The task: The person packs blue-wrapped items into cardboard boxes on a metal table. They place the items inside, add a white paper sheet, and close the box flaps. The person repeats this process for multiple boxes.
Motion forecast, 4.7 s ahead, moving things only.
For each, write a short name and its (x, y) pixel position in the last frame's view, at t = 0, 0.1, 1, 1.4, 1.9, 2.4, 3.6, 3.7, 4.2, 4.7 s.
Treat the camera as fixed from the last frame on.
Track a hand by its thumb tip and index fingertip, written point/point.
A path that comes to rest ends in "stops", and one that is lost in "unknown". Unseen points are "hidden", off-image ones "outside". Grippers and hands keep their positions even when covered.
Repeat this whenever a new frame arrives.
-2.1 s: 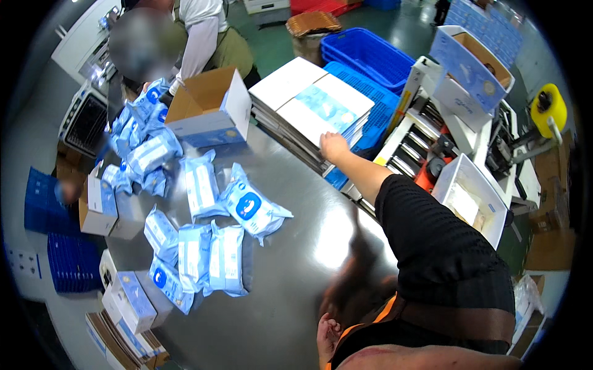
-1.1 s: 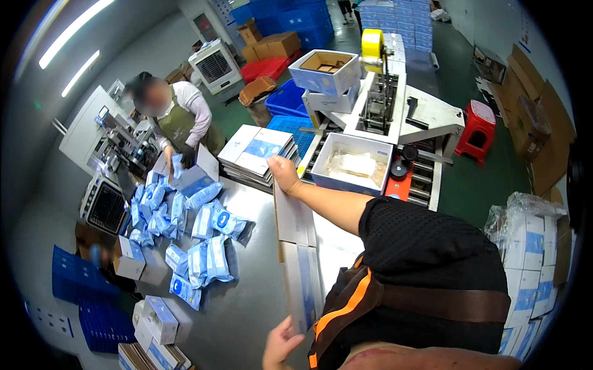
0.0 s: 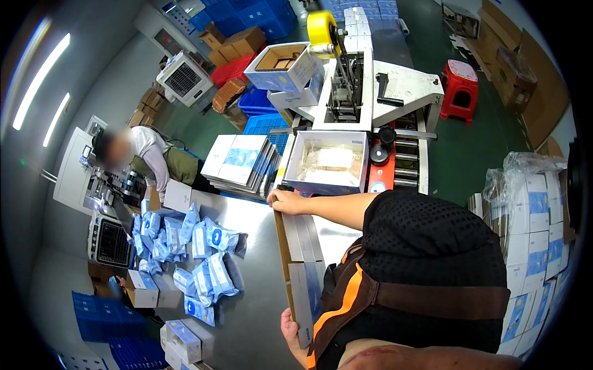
white and blue cardboard box: (301, 268) (299, 269) (289, 279) (292, 281) (279, 293) (278, 311) (279, 299) (279, 299) (273, 299) (273, 299)
blue wipes pack: (221, 238) (221, 238) (221, 238) (221, 238) (221, 238) (221, 238) (278, 302) (285, 304) (266, 316) (266, 316)
blue wipes pack: (221, 275) (221, 275) (221, 275) (221, 275) (221, 275) (221, 275) (221, 275) (221, 275) (221, 275) (246, 309)
blue wipes pack: (201, 240) (201, 240) (201, 240) (201, 240) (201, 240) (201, 240) (201, 240) (201, 240) (201, 240) (239, 268)
left hand: (295, 321)/(291, 308) (289, 321)/(285, 312) (312, 302)/(296, 291) (284, 295)/(280, 296) (266, 320)/(266, 317) (243, 350)/(244, 346) (258, 327)/(257, 323) (260, 325)/(259, 323) (240, 325)/(247, 327) (251, 311)/(260, 312)
right hand: (274, 205)/(271, 201) (272, 207)/(267, 202) (275, 271)/(257, 266) (282, 249)/(284, 255) (298, 281)/(296, 280) (291, 346)/(283, 338) (274, 306)/(267, 300) (277, 312)/(278, 303) (227, 303)/(225, 297) (238, 261)/(226, 264)

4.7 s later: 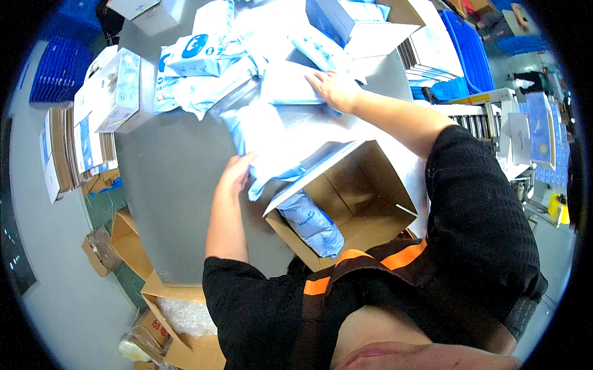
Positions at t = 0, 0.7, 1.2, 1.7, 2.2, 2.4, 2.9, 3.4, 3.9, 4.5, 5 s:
white and blue cardboard box: (339, 203) (339, 203) (339, 203) (339, 203) (361, 242) (358, 244) (355, 231) (355, 231) (355, 231) (380, 264) (453, 294)
blue wipes pack: (262, 146) (365, 233) (326, 200) (335, 195) (350, 202) stops
blue wipes pack: (295, 83) (393, 129) (383, 175) (360, 184) (376, 205) (370, 205) (374, 208) (378, 220) (373, 209) (387, 191) (387, 191)
left hand: (259, 151)/(257, 154) (333, 235)/(336, 225) (322, 193)/(318, 196) (349, 239)/(329, 230) (371, 270)/(366, 264) (373, 274)/(369, 267) (377, 215)/(357, 208) (378, 218)/(365, 186) (388, 204)/(382, 197) (309, 225)/(290, 202) (351, 217)/(338, 204)
right hand: (327, 90)/(310, 72) (395, 141)/(409, 113) (390, 204)/(403, 157) (361, 206)/(373, 163) (383, 226)/(389, 194) (378, 223)/(391, 195) (380, 236)/(393, 202) (387, 256)/(386, 237) (375, 238)/(376, 233) (376, 242)/(383, 237) (408, 266)/(405, 253)

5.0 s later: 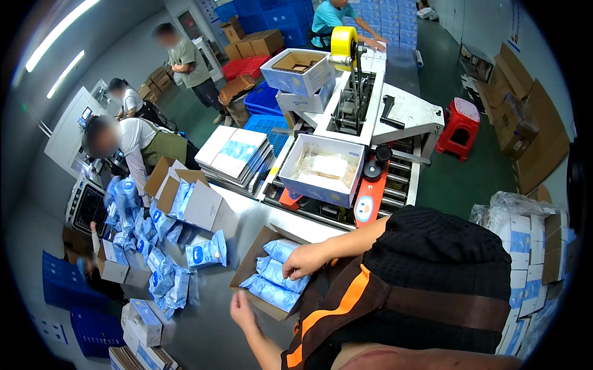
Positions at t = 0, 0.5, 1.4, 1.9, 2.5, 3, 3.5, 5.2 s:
left hand: (248, 290)/(245, 290) (294, 271)/(304, 265) (264, 267)/(261, 262) (258, 271)/(251, 261) (274, 280)/(264, 272) (270, 288)/(260, 280) (272, 277)/(263, 268) (272, 276)/(264, 270)
right hand: (292, 280)/(284, 276) (306, 283)/(301, 275) (305, 271)/(304, 266) (290, 264)/(284, 256) (409, 271)/(296, 277) (441, 270)/(276, 307) (563, 203)/(530, 284) (333, 269)/(331, 281)

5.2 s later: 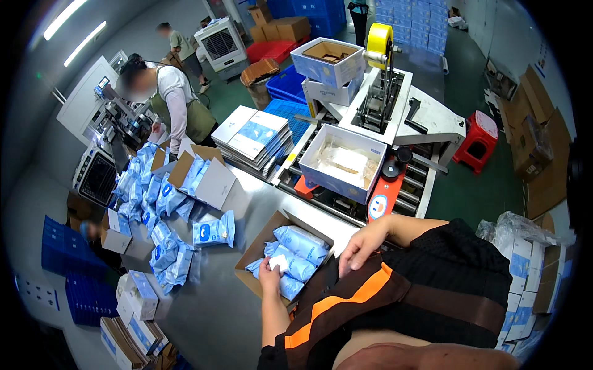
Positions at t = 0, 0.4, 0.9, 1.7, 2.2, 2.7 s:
small white paper sheet: hidden hidden hidden (426, 18) (338, 142) hidden
left hand: (279, 262)/(272, 255) (282, 265)/(272, 255) (280, 266)/(269, 255) (283, 265)/(272, 256) (289, 270)/(273, 258) (310, 277)/(285, 260)
right hand: (346, 264)/(341, 275) (317, 255)/(315, 264) (302, 265)/(300, 263) (430, 19)/(440, 22) (338, 149)/(329, 146) (316, 258)/(312, 258)

